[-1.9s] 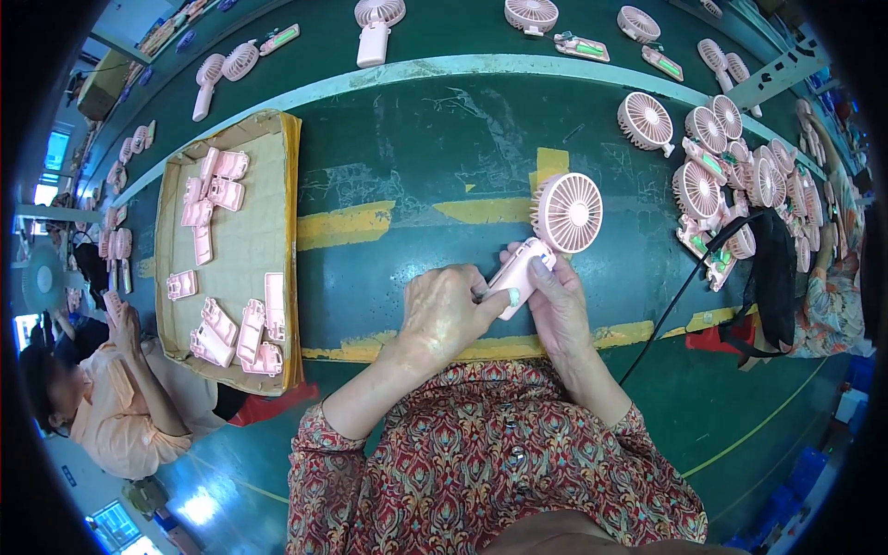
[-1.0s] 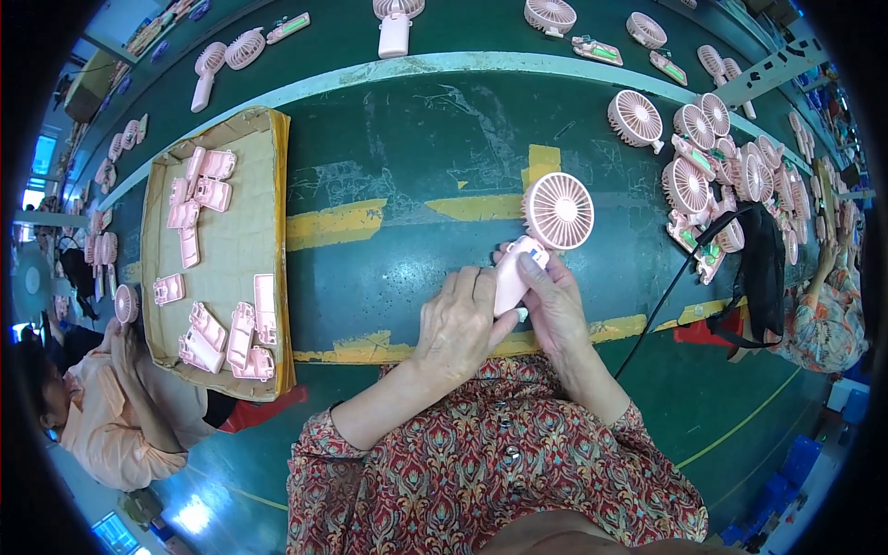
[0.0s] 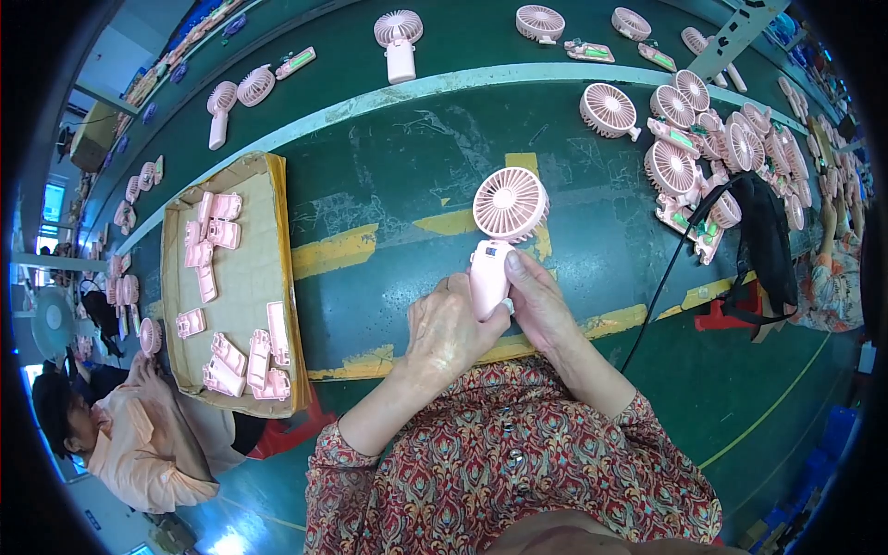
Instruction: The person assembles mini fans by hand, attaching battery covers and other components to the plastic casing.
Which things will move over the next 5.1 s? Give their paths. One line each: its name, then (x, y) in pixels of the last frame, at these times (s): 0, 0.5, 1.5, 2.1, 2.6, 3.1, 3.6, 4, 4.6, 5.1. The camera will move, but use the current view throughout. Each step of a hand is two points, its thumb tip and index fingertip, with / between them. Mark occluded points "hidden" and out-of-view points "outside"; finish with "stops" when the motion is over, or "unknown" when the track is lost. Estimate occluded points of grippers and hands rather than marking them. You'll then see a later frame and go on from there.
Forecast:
pink battery cover: (488, 277) (486, 284) (415, 232) (415, 232) (415, 232) (426, 243) (491, 281) (494, 282) (495, 284) (507, 284)
left hand: (496, 309)/(464, 293) (496, 313)/(461, 296) (486, 299)/(479, 291) (501, 307)/(504, 294) (480, 296)/(477, 276) (425, 266)/(405, 249) (496, 307)/(467, 265) (499, 310)/(467, 270) (490, 315)/(468, 271) (510, 312)/(486, 277)
right hand: (516, 252)/(489, 246) (521, 246)/(495, 242) (515, 258)/(498, 251) (509, 266)/(495, 251) (507, 283)/(494, 251) (506, 289)/(491, 249) (502, 289)/(485, 253) (505, 297)/(482, 256) (504, 299)/(482, 257) (505, 276)/(495, 257)

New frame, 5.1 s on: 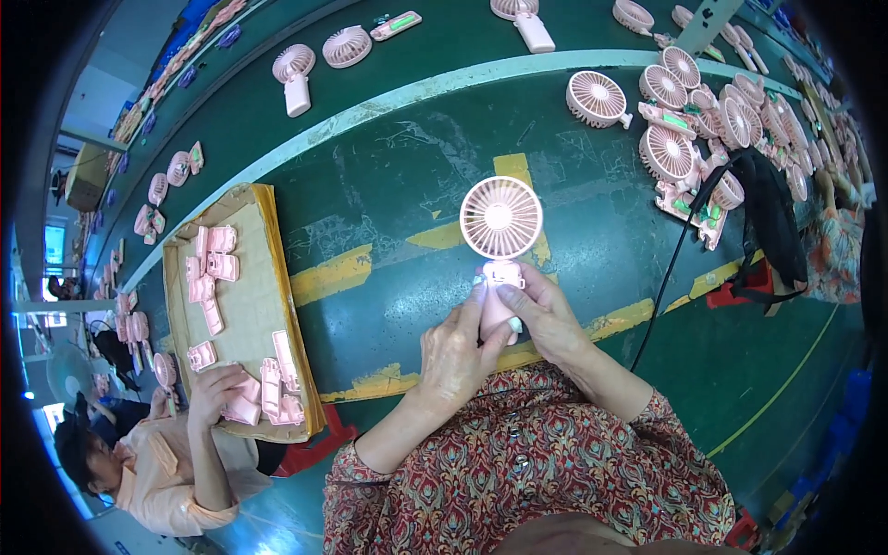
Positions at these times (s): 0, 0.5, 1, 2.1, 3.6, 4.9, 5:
pink mini fan: (501, 246) (509, 253) (510, 232) (297, 55) (331, 41) stops
pink battery cover: (499, 300) (501, 304) (496, 282) hidden (330, 71) stops
pink mini fan: (358, 43) (358, 43) (358, 43) (358, 43) (439, 322) (396, 303) (390, 309)
left hand: (507, 324)/(480, 290) (518, 326)/(501, 309) (512, 310)/(498, 291) (335, 84)/(319, 74) (442, 347)/(411, 295) (373, 266)/(363, 225) (365, 266)/(360, 231)
right hand: (499, 289)/(487, 268) (522, 294)/(510, 258) (516, 272)/(506, 244) (472, 226)/(462, 218) (465, 257)/(453, 234) (512, 280)/(490, 273) (517, 283)/(493, 280)

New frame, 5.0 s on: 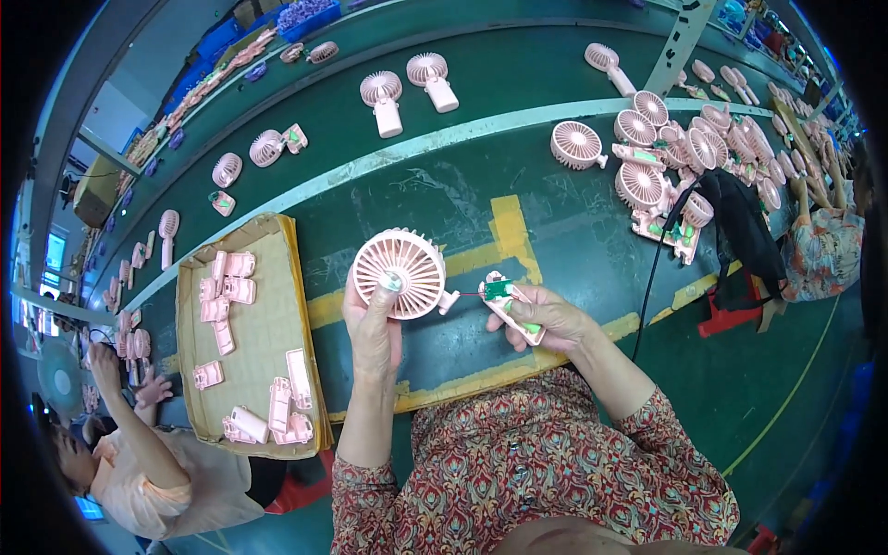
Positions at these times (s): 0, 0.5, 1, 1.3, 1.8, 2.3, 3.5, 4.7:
pink mini fan: (416, 280) (454, 293) (462, 296) (463, 296) (475, 281) (479, 271) stops
left hand: (386, 277)/(380, 252) (436, 281)/(414, 249) (447, 279)/(433, 257) (450, 279)/(436, 258) (501, 326)/(489, 307) (497, 319)/(485, 297) (475, 315)/(474, 305) (474, 313)/(478, 303)
right hand: (512, 299)/(492, 301) (494, 343)/(476, 328) (485, 343)/(475, 333) (479, 330)/(472, 333) (488, 314)/(493, 315) (488, 294)/(487, 308) (507, 293)/(488, 301) (505, 294)/(485, 302)

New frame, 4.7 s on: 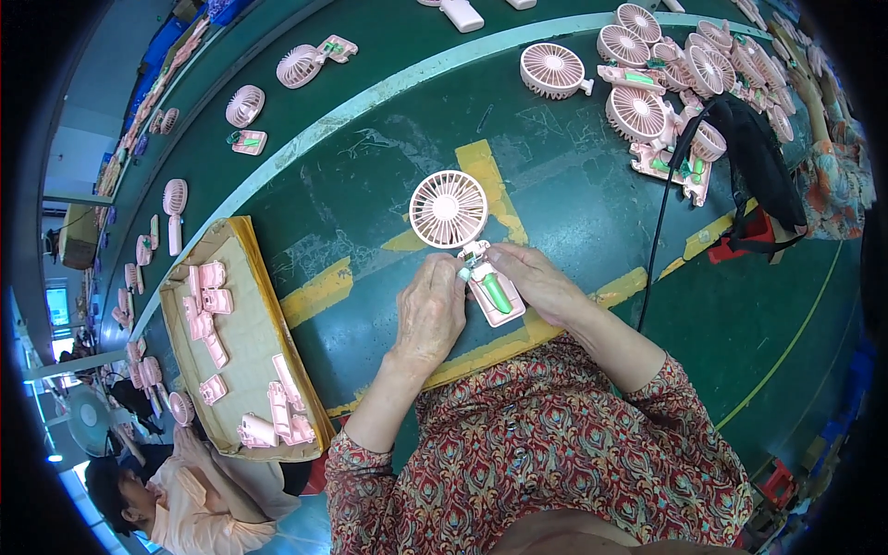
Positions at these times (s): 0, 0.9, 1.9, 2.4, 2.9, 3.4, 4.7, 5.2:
pink battery cover: (287, 382) (287, 382) (287, 382) (285, 363) (337, 290) (393, 295) (472, 290) (471, 294)
left hand: (456, 278)/(458, 268) (472, 291)/(476, 261) (456, 280)/(443, 246) (288, 372)/(274, 358) (327, 305)/(316, 297) (403, 327)/(370, 301) (486, 324)/(446, 280) (489, 330)/(447, 287)
right hand: (489, 251)/(470, 260) (481, 275)/(470, 260) (485, 242)/(476, 242) (480, 244)/(469, 248) (479, 253)/(471, 255) (480, 252)/(469, 256) (484, 273)/(464, 253) (481, 299)/(453, 258)

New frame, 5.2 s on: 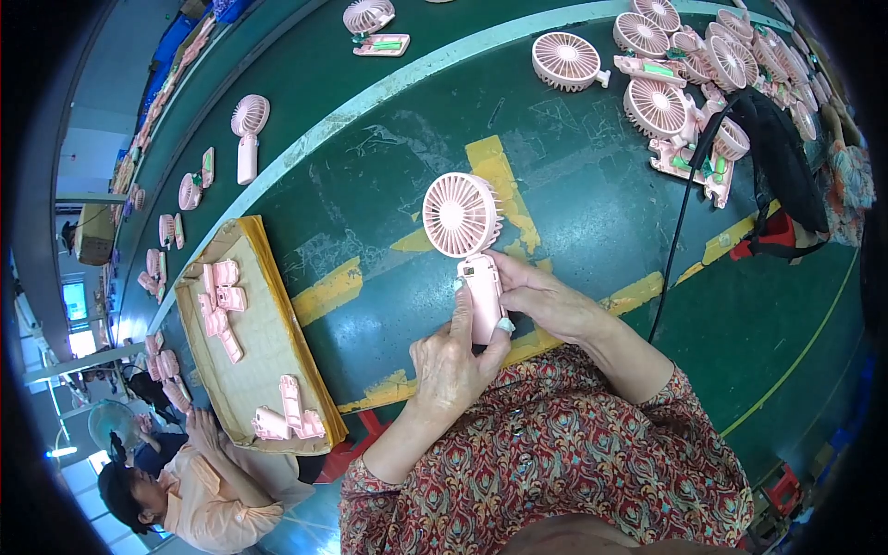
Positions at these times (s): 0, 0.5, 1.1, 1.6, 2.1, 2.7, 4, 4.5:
pink mini fan: (469, 240) (472, 240) (485, 231) (480, 237) (477, 237) (473, 238) (469, 239) (467, 245)
pink battery cover: (481, 297) (482, 298) (440, 295) (408, 271) (408, 271) (408, 271) (475, 301) (478, 304)
left hand: (499, 333)/(458, 289) (497, 333)/(462, 285) (458, 326)/(418, 285) (466, 283)/(467, 272) (464, 285)/(471, 267) (471, 294)/(489, 269) (487, 326)/(449, 286) (491, 330)/(456, 290)
right hand: (490, 303)/(463, 259) (494, 309)/(467, 258) (491, 284)/(478, 255) (493, 286)/(477, 257) (494, 285)/(476, 258) (493, 280)/(473, 261) (491, 278)/(473, 266) (490, 288)/(471, 261)

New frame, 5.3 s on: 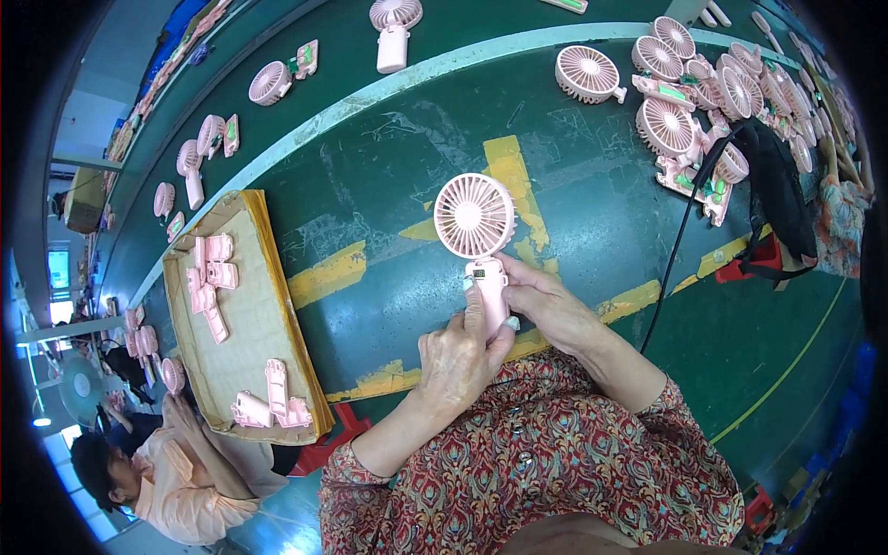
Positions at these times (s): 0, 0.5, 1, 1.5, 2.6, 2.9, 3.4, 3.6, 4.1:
pink mini fan: (479, 243) (485, 240) (510, 244) (499, 236) outside outside stops
pink battery cover: (490, 296) (490, 297) (493, 301) (492, 293) outside (412, 5) stops
pink mini fan: (277, 78) (277, 78) (277, 78) (277, 78) (277, 78) (331, 7) outside outside (395, 213)
left hand: (502, 330)/(468, 285) (502, 322)/(473, 289) (507, 318)/(500, 296) (507, 307)/(505, 298) (417, 36)/(402, 26) (350, 35)/(316, 40) (360, 25)/(335, 28) (340, 37)/(325, 34) (380, 184)/(379, 149)
right hand: (496, 293)/(476, 258) (501, 282)/(487, 256) (511, 285)/(497, 254) (500, 272)/(489, 251) (472, 201)/(462, 196) (469, 209)/(459, 201) (472, 201)/(461, 194) (491, 174)/(482, 155) (480, 270)/(454, 279)

